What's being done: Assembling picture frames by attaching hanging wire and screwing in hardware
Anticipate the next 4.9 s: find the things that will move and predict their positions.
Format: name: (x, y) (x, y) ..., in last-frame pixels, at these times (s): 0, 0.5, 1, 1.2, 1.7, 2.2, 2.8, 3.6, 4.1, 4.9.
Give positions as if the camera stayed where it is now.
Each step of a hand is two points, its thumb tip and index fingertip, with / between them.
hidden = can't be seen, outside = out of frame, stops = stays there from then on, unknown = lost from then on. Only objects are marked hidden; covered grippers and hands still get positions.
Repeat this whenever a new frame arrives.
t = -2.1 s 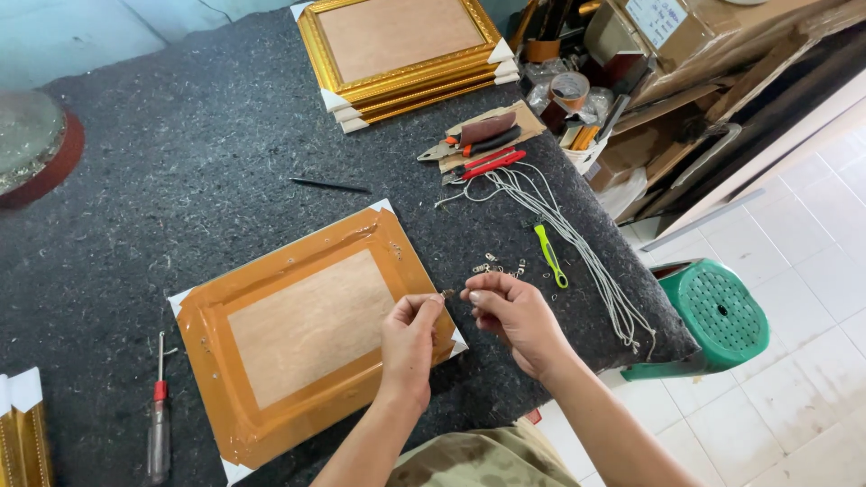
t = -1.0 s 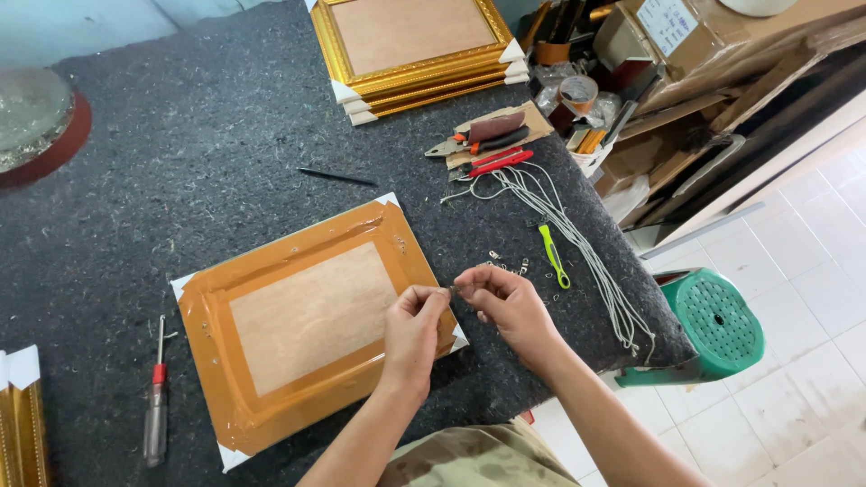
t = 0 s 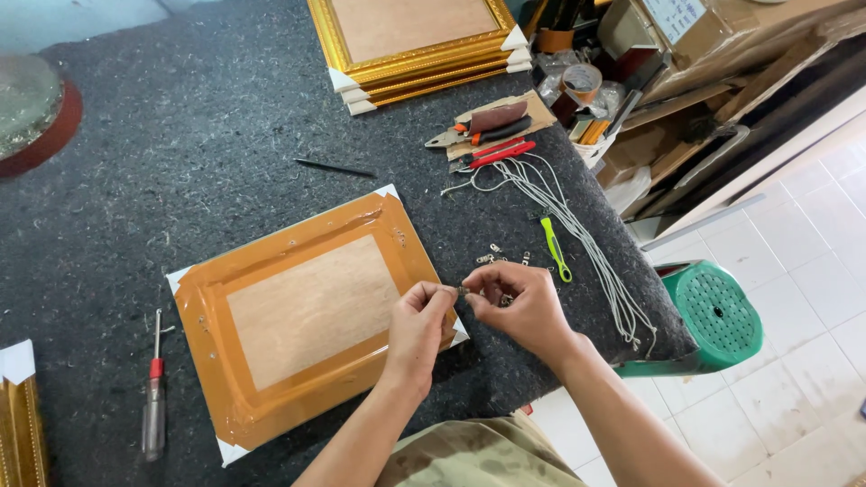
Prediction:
small metal ring hanger: (461, 289) (470, 293) (470, 286) (472, 288) (476, 290) (482, 295) (478, 291) (470, 289) (470, 289) (459, 283)
left hand: (458, 294)/(458, 299) (460, 296)/(462, 302) (463, 293)/(468, 294) (467, 294)/(467, 291) (471, 297)/(470, 290) (485, 308)/(475, 290) (468, 297)/(472, 292) (464, 292)/(468, 291) (460, 291)/(466, 294) (451, 291)/(455, 286)
right hand: (469, 298)/(470, 288) (466, 301)/(467, 292) (482, 292)/(480, 268) (476, 295)/(478, 269) (476, 302)/(479, 274) (483, 298)/(505, 284) (476, 299)/(491, 284) (470, 298)/(480, 277) (471, 295)/(478, 281) (463, 287)/(465, 278)

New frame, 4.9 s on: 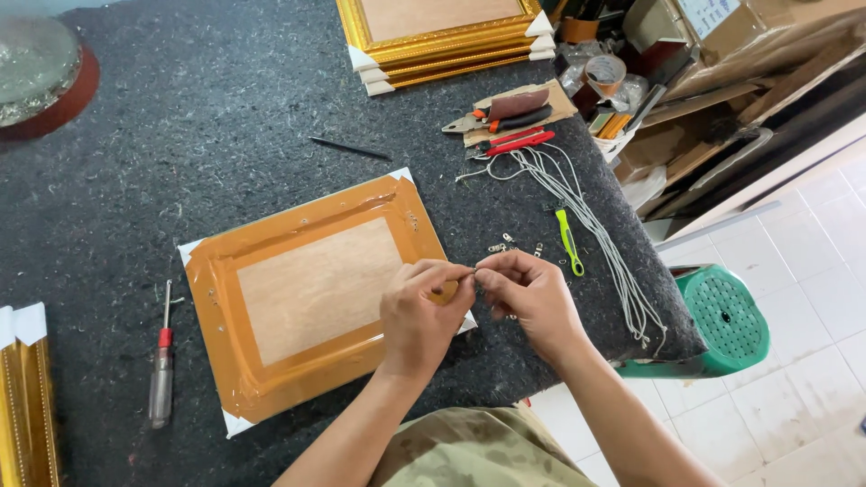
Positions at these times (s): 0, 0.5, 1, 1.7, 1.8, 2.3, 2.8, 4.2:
left hand: (466, 278)/(471, 274) (456, 266)/(459, 264) (460, 273)/(460, 276) (482, 285)/(475, 276) (480, 284)/(471, 273) (469, 272)/(477, 268) (465, 284)/(465, 282) (476, 296)/(475, 279)
right hand: (477, 275)/(479, 267) (469, 275)/(480, 266) (473, 276)/(472, 260) (481, 279)/(501, 263) (483, 278)/(505, 266) (484, 275)/(510, 267) (509, 265)/(515, 257) (499, 297)/(502, 290)

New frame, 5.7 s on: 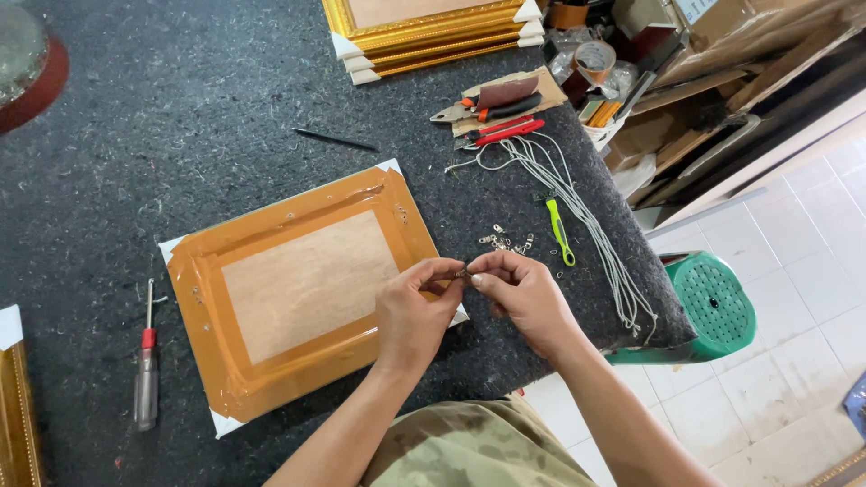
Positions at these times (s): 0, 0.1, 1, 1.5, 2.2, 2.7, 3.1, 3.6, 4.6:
small metal ring hanger: (461, 273) (463, 273) (462, 269) (465, 265) (462, 267) (461, 271) (472, 278) (480, 282) (479, 278)
left hand: (462, 282)/(464, 266) (462, 282)/(464, 266) (462, 279)/(455, 276) (461, 273)/(445, 269) (456, 276)/(437, 275) (451, 279)/(434, 281) (462, 285)/(446, 287) stops
right hand: (473, 279)/(471, 268) (473, 279)/(471, 267) (474, 269)/(469, 266) (475, 267)/(470, 271) (475, 267)/(467, 274) (474, 273)/(468, 271) (493, 269)/(474, 282) (492, 283)/(486, 282) (483, 287)/(497, 262)

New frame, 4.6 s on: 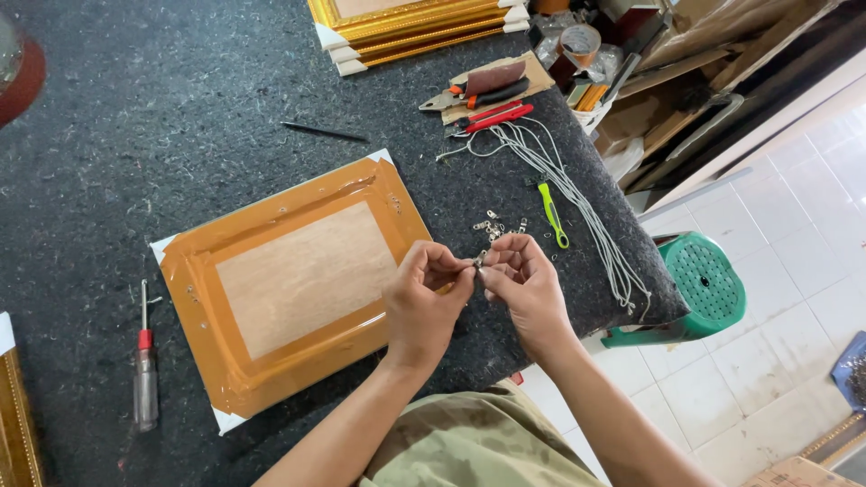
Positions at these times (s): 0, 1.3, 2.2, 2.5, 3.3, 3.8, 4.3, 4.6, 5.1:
small metal ring hanger: (478, 262) (476, 266) (458, 271) (460, 269) (466, 267) (466, 264) (464, 263) (461, 270) (466, 265)
small black screw: hidden hidden hidden hidden hidden hidden hidden (503, 257) (474, 258)
left hand: (466, 271)/(451, 270) (471, 271)/(455, 270) (453, 271)/(442, 254) (462, 273)/(456, 255) (464, 272)/(459, 257) (468, 272)/(458, 258) (467, 272)/(458, 259) (464, 274)/(458, 256) (468, 269)/(454, 254)
right hand: (481, 271)/(495, 246) (484, 270)/(481, 261) (502, 248)/(508, 252) (550, 225)/(543, 224) (516, 271)/(513, 264) (508, 276)/(508, 268) (506, 276)/(510, 268) (511, 265)/(509, 257) (484, 261)/(476, 249)

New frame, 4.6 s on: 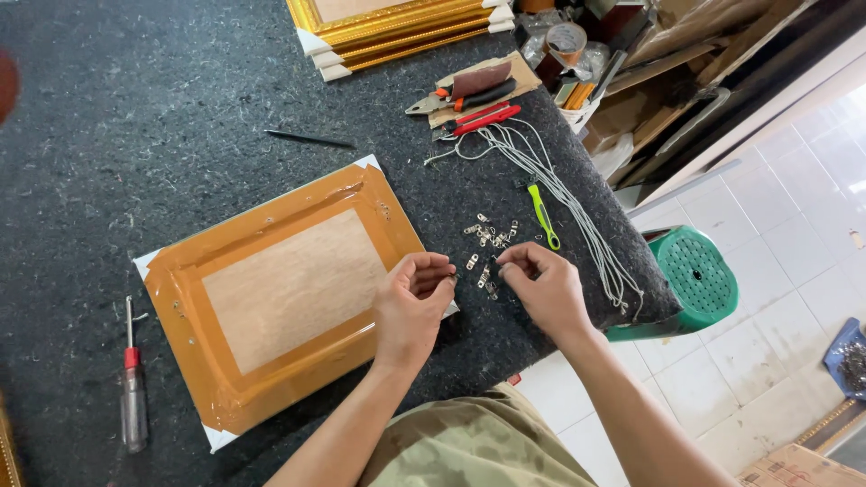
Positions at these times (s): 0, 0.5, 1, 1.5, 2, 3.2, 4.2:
small metal ring hanger: (452, 277) (456, 272) (455, 273) (456, 269) (456, 263) (459, 268) (366, 287)
small black screw: (494, 261) (464, 265) (454, 271) (458, 267) (457, 262) (460, 265) (367, 286)
left hand: (455, 280)/(448, 262) (458, 276)/(444, 260) (458, 279)/(441, 261) (454, 276)/(441, 260) (454, 272)/(442, 253) (463, 273)/(439, 250) (368, 291)/(351, 288)
right hand: (503, 269)/(500, 261) (474, 267)/(466, 255) (455, 280)/(456, 262) (461, 273)/(463, 262) (464, 266)/(462, 260) (470, 262)/(463, 278) (413, 250)/(412, 261)

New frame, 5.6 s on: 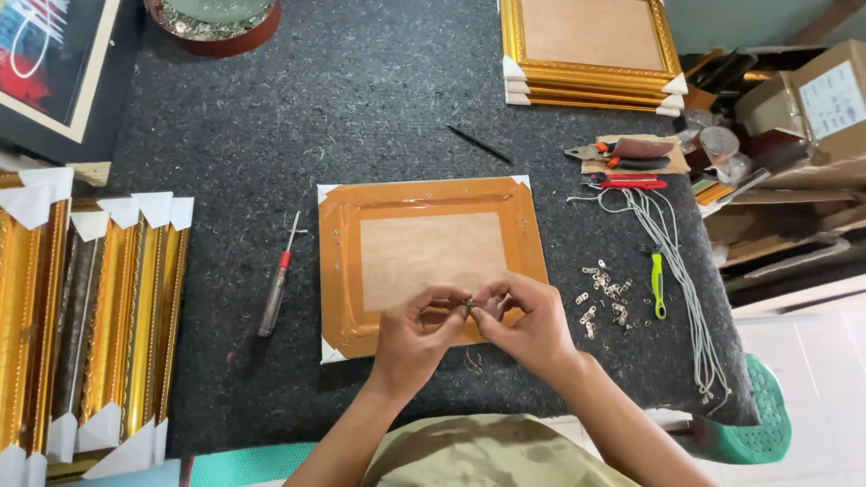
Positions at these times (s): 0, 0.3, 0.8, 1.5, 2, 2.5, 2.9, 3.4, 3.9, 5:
screwdriver with clear and red handle: (280, 276) (280, 276) (282, 271) (361, 304) (593, 286) (628, 265) (624, 280) (615, 301) (593, 310) (598, 288)
small metal ring hanger: (468, 303) (416, 294) (188, 364) (261, 327) (463, 289) (543, 276) (547, 259) (538, 264) (535, 269) (533, 271)
small black screw: (470, 302) (417, 291) (190, 362) (263, 325) (464, 288) (544, 275) (549, 258) (540, 263) (538, 269) (536, 271)
left hand: (469, 315)/(467, 298) (413, 304)/(411, 294) (184, 373)/(189, 365) (261, 331)/(257, 336) (460, 299)/(459, 291) (546, 286)/(537, 274) (547, 271)/(551, 257) (538, 272)/(545, 263) (538, 277)/(541, 270) (541, 277)/(540, 271)
right hand: (474, 312)/(477, 301) (421, 300)/(424, 293) (245, 330)/(239, 299) (319, 351)/(350, 287) (615, 301)/(588, 263) (642, 264)/(620, 263) (649, 289)/(626, 264) (635, 315)/(615, 284) (616, 322)/(593, 297) (625, 310)/(605, 270)

